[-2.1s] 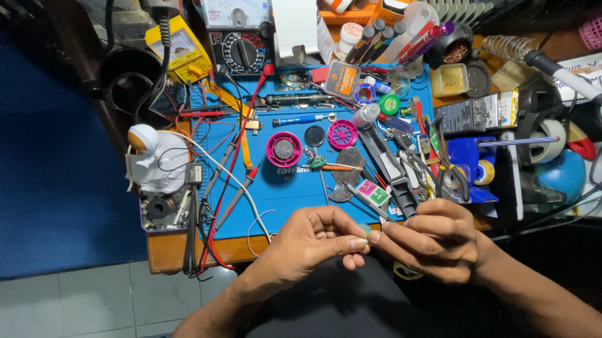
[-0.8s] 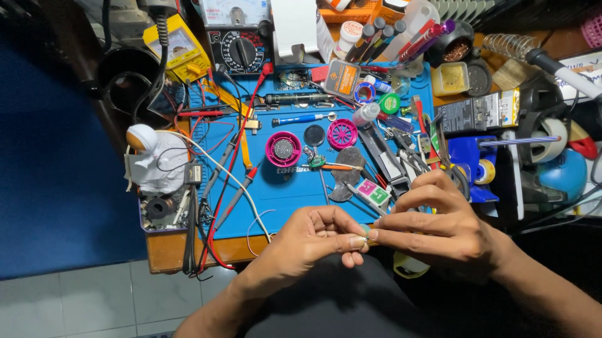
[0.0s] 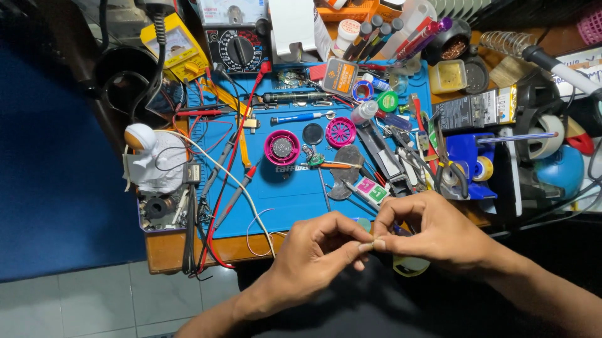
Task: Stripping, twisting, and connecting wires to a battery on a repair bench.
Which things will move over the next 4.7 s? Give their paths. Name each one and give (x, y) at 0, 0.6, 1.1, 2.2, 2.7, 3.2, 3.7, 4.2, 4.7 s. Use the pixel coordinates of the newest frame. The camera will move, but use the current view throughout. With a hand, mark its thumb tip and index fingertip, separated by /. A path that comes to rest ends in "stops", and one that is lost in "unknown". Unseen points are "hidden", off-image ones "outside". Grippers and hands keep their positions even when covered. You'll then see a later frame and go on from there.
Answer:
tiny component with thin wire leads: (373, 243) (367, 238) (364, 239) (365, 235) (366, 235) (370, 233) (362, 232) (364, 238) (363, 239)
left hand: (368, 245)/(368, 240) (364, 239)/(365, 234) (362, 241)/(361, 237) (360, 237)/(363, 233) (364, 236)/(366, 234) (367, 237)/(365, 231) (358, 235)/(360, 230) (362, 241)/(363, 238) (363, 240)/(362, 238)
right hand: (374, 244)/(380, 246) (395, 241)/(375, 233) (380, 240)/(372, 239) (378, 232)/(372, 226) (376, 241)/(370, 231) (376, 228)/(379, 235) (383, 234)/(368, 226) (377, 226)/(363, 231) (373, 232)/(369, 241)

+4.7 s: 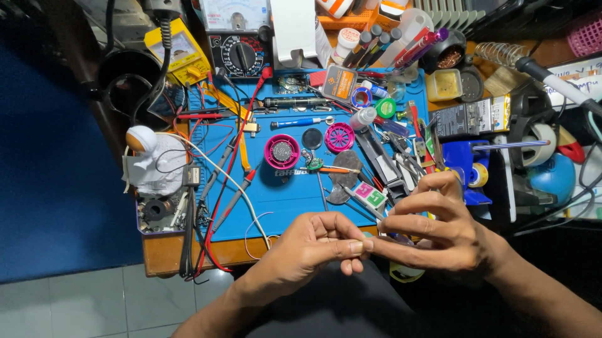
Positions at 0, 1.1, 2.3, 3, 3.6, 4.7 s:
tiny component with thin wire leads: (364, 244) (369, 241) (357, 232) (357, 231) (362, 236) (356, 231)
left hand: (363, 246)/(362, 244) (363, 244)/(361, 240) (352, 236)/(351, 232) (353, 234)/(350, 228) (358, 239)/(357, 233) (352, 234)/(352, 232)
right hand: (374, 238)/(370, 246) (373, 243)/(365, 239) (361, 242)/(362, 230) (360, 232)/(362, 231) (370, 230)/(369, 239) (363, 231)/(361, 227)

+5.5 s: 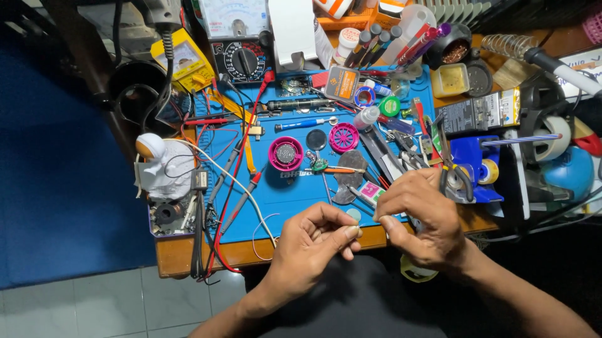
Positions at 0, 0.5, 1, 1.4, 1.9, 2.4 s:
tiny component with thin wire leads: (359, 228) (364, 228) (361, 226) (361, 228) (361, 228) (327, 222)
left hand: (355, 230)/(354, 225) (358, 231)/(357, 226) (355, 228)/(354, 223) (355, 231)/(355, 226) (355, 232)/(356, 227) (319, 219)/(325, 214)
right hand: (382, 219)/(380, 223) (367, 222)/(371, 226) (363, 218)/(363, 223) (366, 222)/(363, 226) (367, 223)/(365, 227) (383, 233)/(382, 229)

